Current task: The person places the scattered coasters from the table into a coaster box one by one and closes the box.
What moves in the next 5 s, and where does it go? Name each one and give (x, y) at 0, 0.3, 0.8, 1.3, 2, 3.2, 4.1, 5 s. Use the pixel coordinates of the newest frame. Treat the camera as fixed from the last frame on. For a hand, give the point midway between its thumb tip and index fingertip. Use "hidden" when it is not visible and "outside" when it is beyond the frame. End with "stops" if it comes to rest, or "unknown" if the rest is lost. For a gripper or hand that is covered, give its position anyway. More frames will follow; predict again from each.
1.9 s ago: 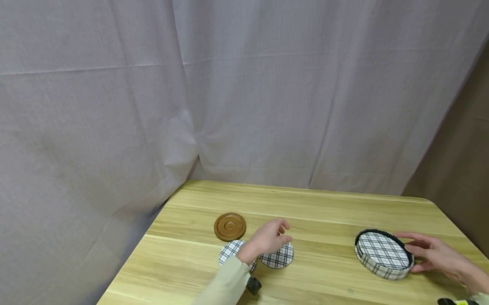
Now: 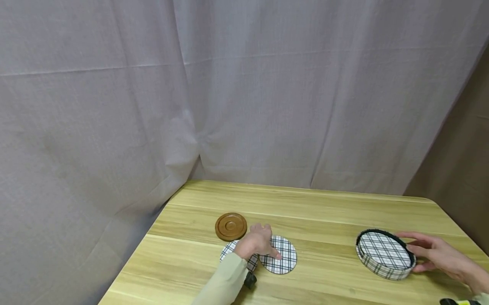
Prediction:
white plaid round coaster: (279, 255) (279, 254) (283, 254) (289, 256) (314, 245) (355, 232) (377, 243) (385, 250)
left hand: (283, 244) (285, 244) (288, 241) (297, 237) (316, 227) (344, 225) (365, 236) (367, 239)

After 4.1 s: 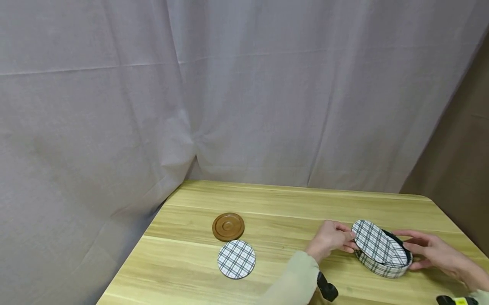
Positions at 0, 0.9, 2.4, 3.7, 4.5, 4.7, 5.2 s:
white plaid round coaster: (374, 241) (383, 248) stops
left hand: (362, 235) (364, 237) (320, 228) (265, 243) (244, 251) stops

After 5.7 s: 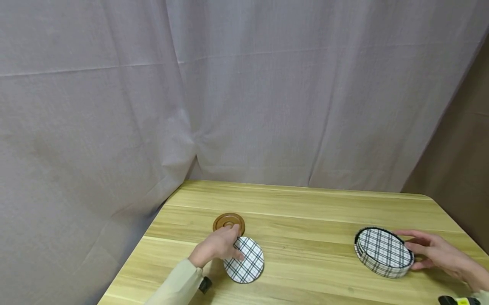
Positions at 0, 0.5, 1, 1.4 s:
white plaid round coaster: (244, 260) (248, 255) (260, 246) hidden
left hand: (250, 246) (254, 240) (265, 231) unknown

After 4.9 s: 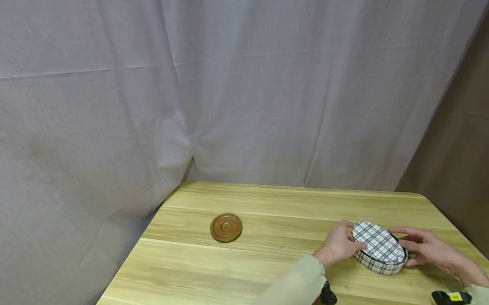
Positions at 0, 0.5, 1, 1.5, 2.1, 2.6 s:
left hand: (368, 234) (371, 237) (356, 232) (332, 225) (312, 224) (280, 218)

